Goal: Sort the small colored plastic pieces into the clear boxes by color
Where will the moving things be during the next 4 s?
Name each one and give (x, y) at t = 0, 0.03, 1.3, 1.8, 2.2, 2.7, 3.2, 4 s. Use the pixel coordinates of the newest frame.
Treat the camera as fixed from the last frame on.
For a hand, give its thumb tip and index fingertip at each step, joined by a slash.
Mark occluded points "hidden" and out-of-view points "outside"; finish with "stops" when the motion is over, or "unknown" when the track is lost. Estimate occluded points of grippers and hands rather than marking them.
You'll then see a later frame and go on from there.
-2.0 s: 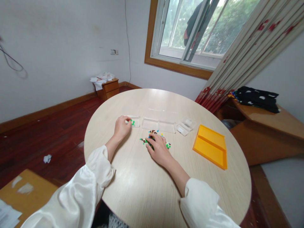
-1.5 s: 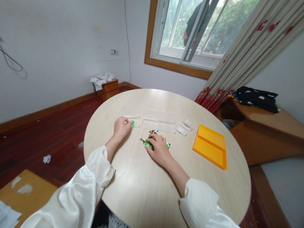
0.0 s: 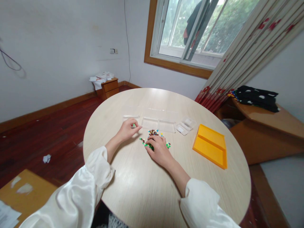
small green plastic piece: (145, 146) (145, 146) (135, 120) hidden hidden hidden hidden hidden
small green plastic piece: hidden hidden hidden (148, 141) (150, 137) (152, 137) (152, 137) hidden
left hand: (141, 126)/(137, 129) (142, 128)/(138, 130) (134, 120)/(134, 121) (130, 120)/(131, 121) (134, 121)/(134, 119) (153, 139)/(154, 137) (153, 137)/(151, 138) (131, 121)/(131, 124)
right hand: (146, 146)/(145, 144) (146, 146)/(145, 144) (145, 147)/(145, 147) (148, 142)/(146, 142) (152, 139)/(148, 137) (154, 137)/(152, 137) (154, 136)/(152, 137) (155, 142)/(151, 142)

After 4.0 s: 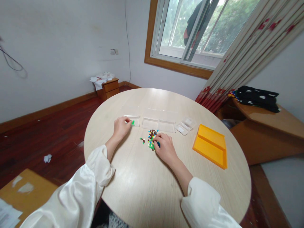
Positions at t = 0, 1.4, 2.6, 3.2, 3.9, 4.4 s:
small green plastic piece: hidden (154, 140) (155, 135) (156, 134) (154, 135) (152, 138)
left hand: (131, 121)/(131, 124) (142, 135)/(141, 135) (141, 131)/(141, 132) (147, 138)/(147, 136) (149, 138)/(148, 137) (153, 141)/(153, 140)
right hand: (155, 141)/(151, 142) (155, 142)/(153, 143) (156, 136)/(153, 135) (156, 135)/(155, 133) (154, 137)/(154, 136) (152, 138)/(154, 138)

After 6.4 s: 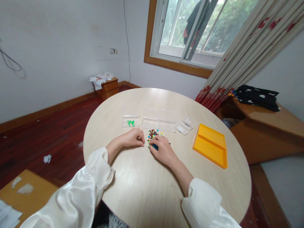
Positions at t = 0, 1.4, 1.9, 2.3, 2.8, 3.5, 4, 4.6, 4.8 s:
small green plastic piece: (149, 144) (153, 136) (151, 136) (151, 137) (151, 137) hidden hidden hidden hidden
small green plastic piece: hidden hidden hidden hidden hidden hidden (152, 140) (152, 139) (144, 129)
left hand: (145, 146)/(144, 145) (148, 140)/(146, 139) (149, 141)/(145, 139) (150, 140)/(150, 139) (150, 138)/(150, 138) (131, 120)/(131, 118) (140, 125)/(140, 126) (152, 141)/(151, 141) (145, 130)/(143, 130)
right hand: (150, 145)/(148, 146) (152, 137)/(152, 135) (151, 139)/(151, 137) (151, 139)/(151, 137) (152, 139)/(150, 139) (148, 147)/(147, 149) (153, 141)/(150, 142) (154, 141)/(150, 141) (160, 138)/(156, 138)

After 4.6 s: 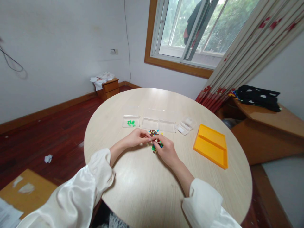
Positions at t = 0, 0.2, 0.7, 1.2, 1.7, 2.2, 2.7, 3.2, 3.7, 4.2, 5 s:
small green plastic piece: (152, 139) (144, 129) (131, 121) hidden hidden hidden hidden hidden hidden hidden hidden
small green plastic piece: hidden hidden hidden hidden (157, 137) (153, 140) (134, 120) hidden hidden hidden hidden
left hand: (152, 141)/(151, 141) (145, 130)/(143, 130) (132, 122)/(132, 120) (131, 121)/(132, 120) (145, 128)/(144, 131) (154, 140)/(152, 140) (133, 122)/(134, 122) (129, 121)/(130, 120) (142, 129)/(143, 129) (150, 142)/(150, 142) (149, 137)/(150, 138)
right hand: (155, 141)/(151, 141) (161, 138)/(157, 138) (160, 142)/(159, 143) (161, 141)/(159, 144) (160, 138)/(157, 138) (156, 140)/(153, 140) (160, 141)/(157, 142) (159, 141)/(157, 143) (160, 142)/(158, 143) (161, 139)/(159, 141) (161, 139)/(159, 138)

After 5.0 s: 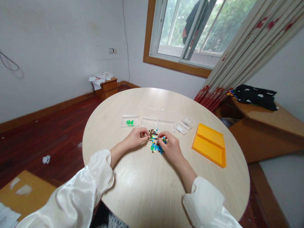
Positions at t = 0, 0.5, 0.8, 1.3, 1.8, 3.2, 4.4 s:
small green plastic piece: (157, 137) (156, 137) (154, 139) (153, 137) (130, 120) hidden hidden
left hand: (148, 137)/(149, 138) (152, 139)/(153, 138) (154, 140)/(154, 139) (152, 137)/(152, 137) (129, 120)/(130, 121) (131, 122)/(133, 122) (152, 138)/(152, 139)
right hand: (160, 138)/(158, 138) (159, 138)/(157, 138) (157, 139)/(153, 140) (156, 139)/(151, 138) (154, 140)/(150, 138) (153, 141)/(151, 139) (154, 138)/(151, 138)

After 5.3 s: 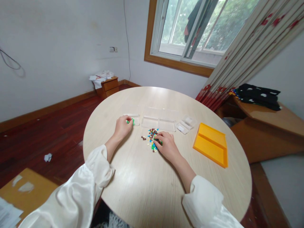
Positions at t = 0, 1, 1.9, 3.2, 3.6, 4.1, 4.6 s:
small green plastic piece: hidden (156, 138) (157, 137) (140, 120) (134, 121) hidden hidden
left hand: (131, 121)/(132, 122) (130, 121)/(132, 121) (133, 121)/(135, 121) (139, 122)/(138, 125) (133, 120)/(132, 122) (135, 120)/(134, 123) (145, 128)/(144, 129)
right hand: (155, 141)/(153, 141) (157, 139)/(158, 140) (160, 139)/(158, 139) (167, 137)/(163, 137) (165, 141)/(161, 141) (163, 142)/(161, 141) (162, 137)/(160, 138)

